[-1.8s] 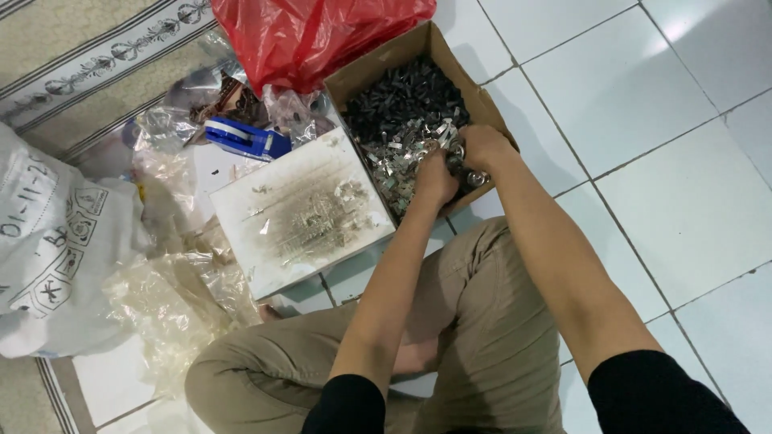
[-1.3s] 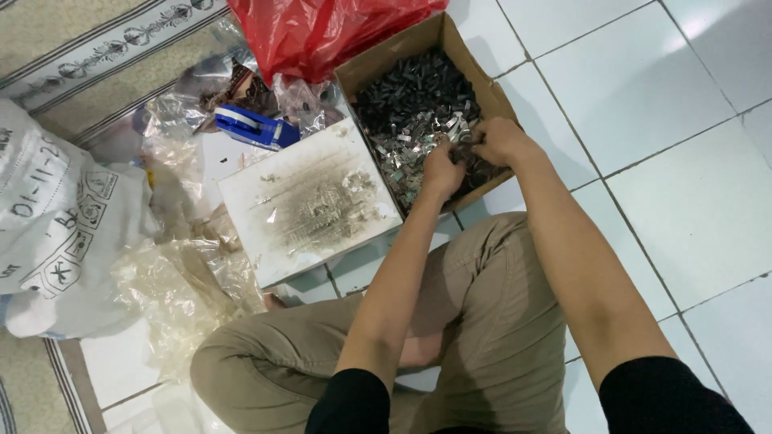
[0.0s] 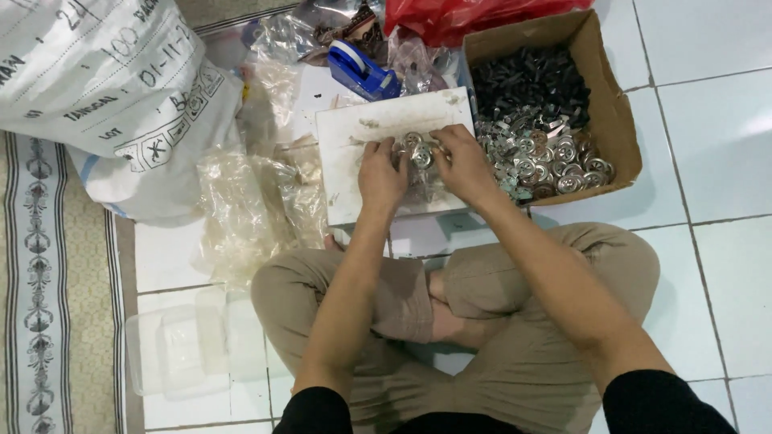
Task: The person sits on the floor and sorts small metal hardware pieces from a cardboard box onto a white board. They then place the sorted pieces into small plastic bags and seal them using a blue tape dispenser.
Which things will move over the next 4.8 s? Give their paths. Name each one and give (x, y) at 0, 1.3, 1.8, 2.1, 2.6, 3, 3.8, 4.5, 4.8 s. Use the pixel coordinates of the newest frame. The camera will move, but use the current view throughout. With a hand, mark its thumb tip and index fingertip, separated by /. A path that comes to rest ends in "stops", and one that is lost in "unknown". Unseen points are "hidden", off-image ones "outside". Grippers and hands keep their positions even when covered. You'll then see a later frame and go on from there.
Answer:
second bunch of round silver metal discs: hidden (562, 173) (551, 149) (472, 148) (413, 150) (420, 165) stops
left hand: (406, 154)/(392, 139) (555, 189)/(561, 174) (564, 155)/(556, 143) (472, 149)/(473, 139) (412, 158)/(401, 144) (389, 149)/(386, 132) (561, 179)/(559, 156) (562, 164)/(568, 162) (571, 154)/(579, 151)
right hand: (436, 148)/(430, 135) (575, 183)/(572, 170) (566, 148)/(565, 134) (486, 148)/(483, 132) (428, 145)/(427, 138) (438, 141)/(434, 132) (589, 168)/(590, 167) (595, 165)/(592, 164) (591, 156)/(592, 148)

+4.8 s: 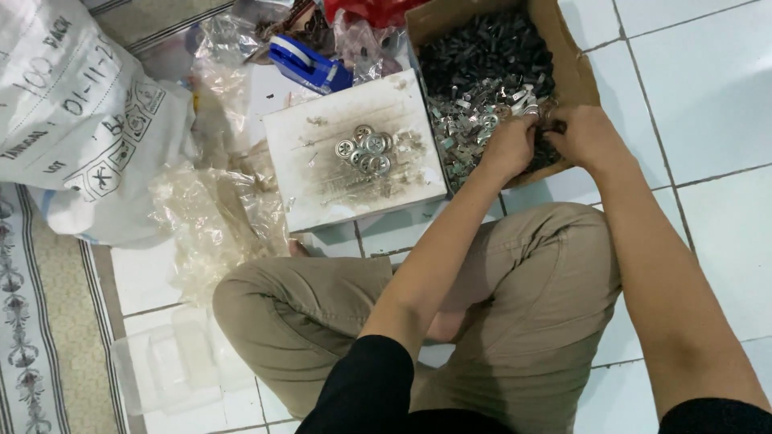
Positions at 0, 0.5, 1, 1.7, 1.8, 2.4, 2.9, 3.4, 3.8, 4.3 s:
third bunch of round silver metal discs: (539, 123) (540, 127) (502, 107) (373, 152) (372, 154) (364, 147) stops
small clear plastic bag: hidden hidden hidden hidden hidden hidden hidden hidden (225, 197) (271, 179)
left hand: (531, 131)/(540, 125) (534, 141)/(539, 119) (495, 114)/(495, 99) (364, 157)/(360, 131) (353, 158)/(344, 132) (376, 157)/(348, 130) (245, 200)/(211, 207) (290, 217)/(278, 219) (266, 218)/(259, 221) (230, 198)/(235, 200)
right hand: (549, 131)/(551, 122) (548, 127)/(549, 116) (514, 110)/(510, 98) (396, 142)/(385, 121) (398, 151)/(392, 123) (382, 181)/(377, 135) (373, 182)/(380, 131) (373, 181)/(382, 130) (373, 176)/(384, 124) (379, 181)/(356, 159)

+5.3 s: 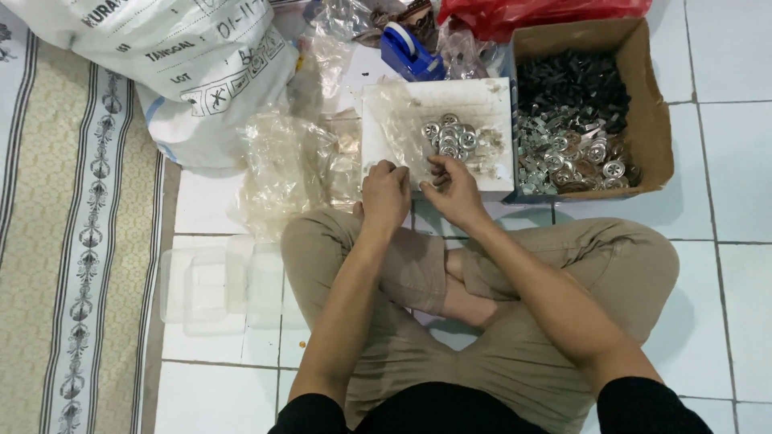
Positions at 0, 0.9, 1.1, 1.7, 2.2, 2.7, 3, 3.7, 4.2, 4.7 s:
small clear plastic bag: (399, 130) (394, 145) (389, 150) (386, 145) (395, 145) (391, 155) (410, 158) (381, 146) (372, 138) (383, 148)
left hand: (405, 178)/(406, 173) (398, 176)/(398, 176) (392, 172)/(398, 172) (395, 174)/(394, 169) (404, 182)/(397, 175) (405, 177)/(405, 173) (405, 169)/(395, 172) (391, 189)/(392, 179) (391, 162)/(395, 165) (406, 164)/(409, 163)
right hand: (422, 183)/(429, 158) (431, 164)/(431, 161) (425, 164)/(434, 164) (428, 172)/(426, 167) (423, 173)/(419, 160) (419, 180)/(419, 162) (420, 174)/(413, 160) (420, 176)/(417, 159) (443, 159)/(460, 123) (446, 158)/(449, 135)

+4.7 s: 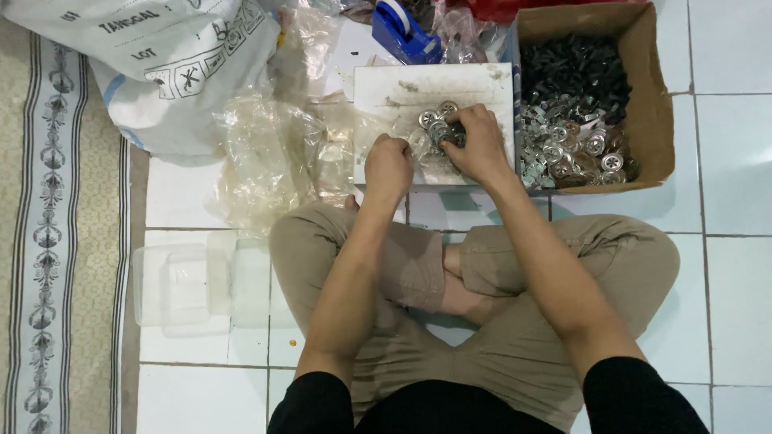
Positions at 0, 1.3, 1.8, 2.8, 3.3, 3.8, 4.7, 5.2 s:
small clear plastic bag: (378, 134) (394, 120) (389, 121) (389, 122) (389, 122) (396, 123) (387, 118) (388, 124)
round silver metal disc: (449, 134) (443, 134) (423, 127) (380, 112) (379, 111) (383, 113) (380, 109) hidden
round silver metal disc: hidden hidden hidden (443, 134) (426, 138) (436, 139) hidden hidden
left hand: (403, 152)/(405, 150) (428, 147)/(439, 136) (401, 119)/(407, 108) (406, 142)/(407, 137) (408, 133)/(410, 126) (422, 147)/(429, 135) (394, 130)/(396, 122) (414, 137)/(413, 133)
right hand: (444, 146)/(448, 121) (442, 140)/(446, 130) (442, 143)/(437, 97) (435, 145)/(445, 122) (430, 149)/(436, 135) (432, 141)/(429, 137) (417, 155)/(418, 112) (441, 123)/(438, 115)

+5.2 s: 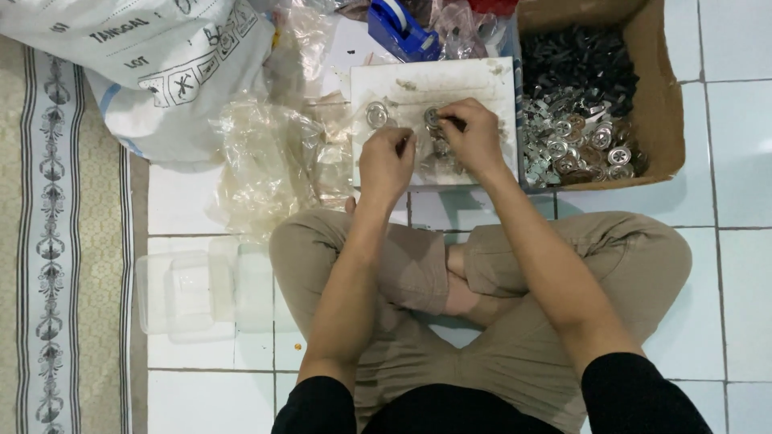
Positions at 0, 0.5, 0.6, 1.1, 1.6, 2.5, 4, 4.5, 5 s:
round silver metal disc: (433, 118) (439, 146) (436, 139) hidden hidden hidden hidden hidden hidden
round silver metal disc: hidden hidden hidden hidden (446, 117) (446, 117) (443, 124) (442, 124) (432, 132)
left hand: (413, 137)/(413, 132) (426, 139)/(427, 134) (430, 142)/(431, 137) (417, 130)/(419, 125) (410, 120)/(411, 114) (415, 126)/(416, 122) (415, 133)/(418, 129) (426, 143)/(423, 136) (416, 127)/(415, 122)
right hand: (440, 120)/(437, 112) (432, 135)/(437, 124) (436, 128)/(442, 121) (421, 139)/(420, 124) (462, 153)/(467, 124) (456, 145)/(462, 131) (436, 136)/(448, 116) (437, 131)/(446, 121) (429, 140)/(429, 129)

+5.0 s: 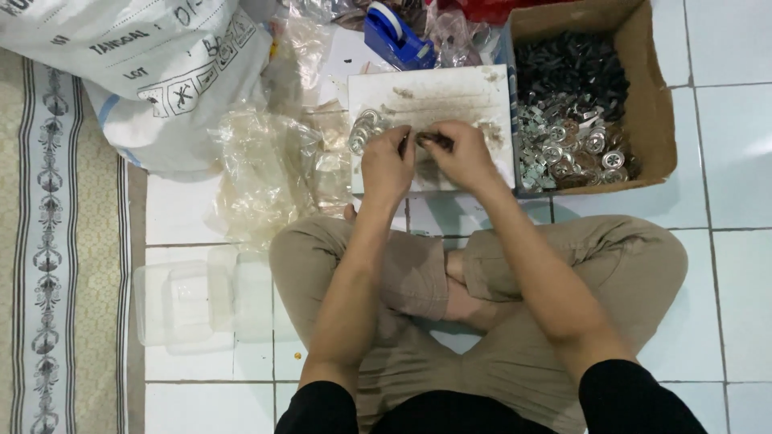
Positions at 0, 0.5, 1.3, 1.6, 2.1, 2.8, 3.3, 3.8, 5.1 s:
left hand: (411, 133)/(410, 129) (390, 121)/(389, 115) (399, 126)/(400, 120) (403, 126)/(404, 121) (403, 127)/(405, 120) (408, 128)/(412, 122) (412, 129)/(415, 124) (414, 130)/(417, 125) (418, 133)/(421, 128)
right hand: (423, 146)/(423, 135) (431, 139)/(416, 125) (449, 145)/(451, 126) (440, 145)/(432, 127) (459, 149)/(447, 129) (452, 159)/(446, 125) (460, 164)/(455, 144) (478, 162)/(472, 139) (450, 189)/(450, 171)

